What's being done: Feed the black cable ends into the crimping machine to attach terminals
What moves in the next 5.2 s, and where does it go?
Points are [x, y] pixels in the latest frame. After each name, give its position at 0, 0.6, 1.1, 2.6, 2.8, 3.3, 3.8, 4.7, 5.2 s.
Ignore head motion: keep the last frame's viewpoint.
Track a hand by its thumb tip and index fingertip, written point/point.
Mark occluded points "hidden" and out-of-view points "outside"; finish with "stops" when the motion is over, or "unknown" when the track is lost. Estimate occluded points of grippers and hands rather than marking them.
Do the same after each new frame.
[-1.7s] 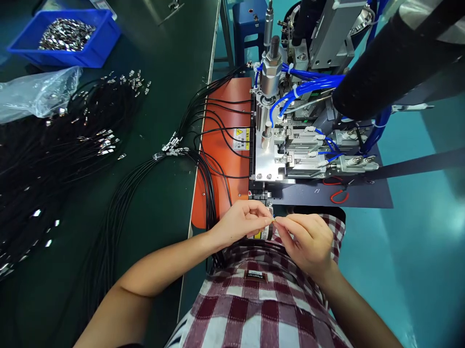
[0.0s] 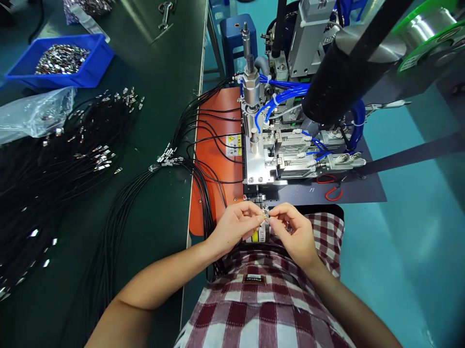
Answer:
left hand: [267, 215]/[262, 219] [270, 216]/[264, 220] [270, 218]/[264, 221] [271, 222]/[267, 225] [271, 222]/[267, 225] [271, 224]/[267, 227] [268, 220]/[264, 221] [266, 213]/[262, 215] [266, 214]/[263, 216]

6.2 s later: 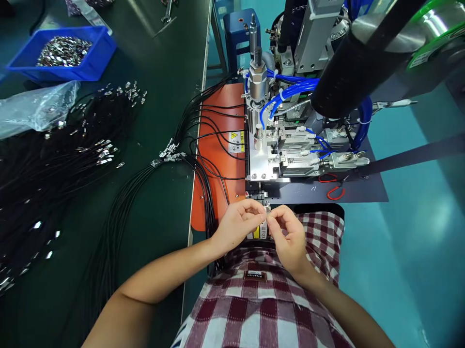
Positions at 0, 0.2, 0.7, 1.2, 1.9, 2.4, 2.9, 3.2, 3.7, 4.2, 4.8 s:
black cable with colored wire ends: [226, 193] [226, 195] [224, 195] [225, 192] [225, 192] [225, 192] [225, 189] [225, 189] [225, 190] [225, 182] [225, 184]
left hand: [269, 214]/[265, 216] [267, 214]/[263, 217] [266, 211]/[261, 215] [268, 211]/[261, 215] [268, 211]/[261, 214] [271, 216]/[263, 217] [268, 208]/[260, 212] [267, 209]/[260, 213] [266, 211]/[262, 208] [252, 199]/[262, 195] [252, 201]/[262, 194]
right hand: [270, 217]/[269, 224] [269, 217]/[268, 222] [270, 215]/[268, 213] [269, 212]/[268, 219] [268, 214]/[267, 220] [269, 212]/[270, 219] [273, 208]/[269, 212] [268, 212]/[267, 217] [270, 211]/[271, 217] [269, 194]/[272, 199] [268, 193]/[271, 199]

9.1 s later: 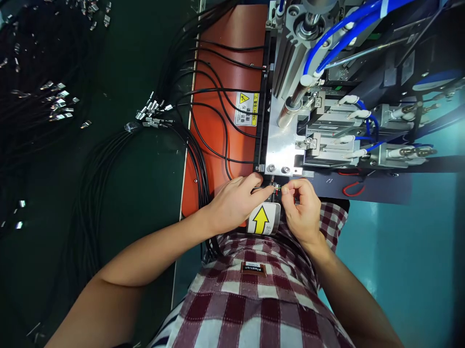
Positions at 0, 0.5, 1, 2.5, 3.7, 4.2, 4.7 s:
right hand: [285, 189]/[285, 191] [286, 189]/[285, 192] [288, 186]/[284, 190] [295, 189]/[290, 186] [281, 188]/[281, 188] [279, 183]/[279, 187] [278, 185]/[279, 188]

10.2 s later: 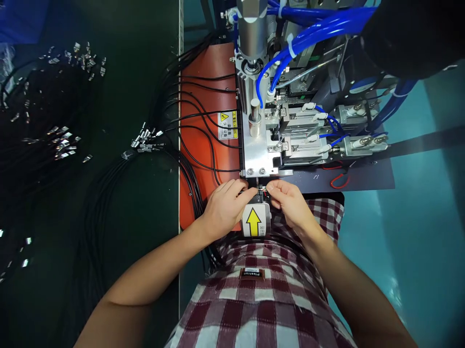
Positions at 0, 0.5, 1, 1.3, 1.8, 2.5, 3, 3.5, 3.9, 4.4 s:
right hand: [265, 185]/[267, 192] [268, 185]/[267, 190] [266, 186]/[268, 191] [269, 189]/[269, 193] [268, 194]/[268, 196] [268, 190]/[270, 193] [270, 186]/[270, 188] stops

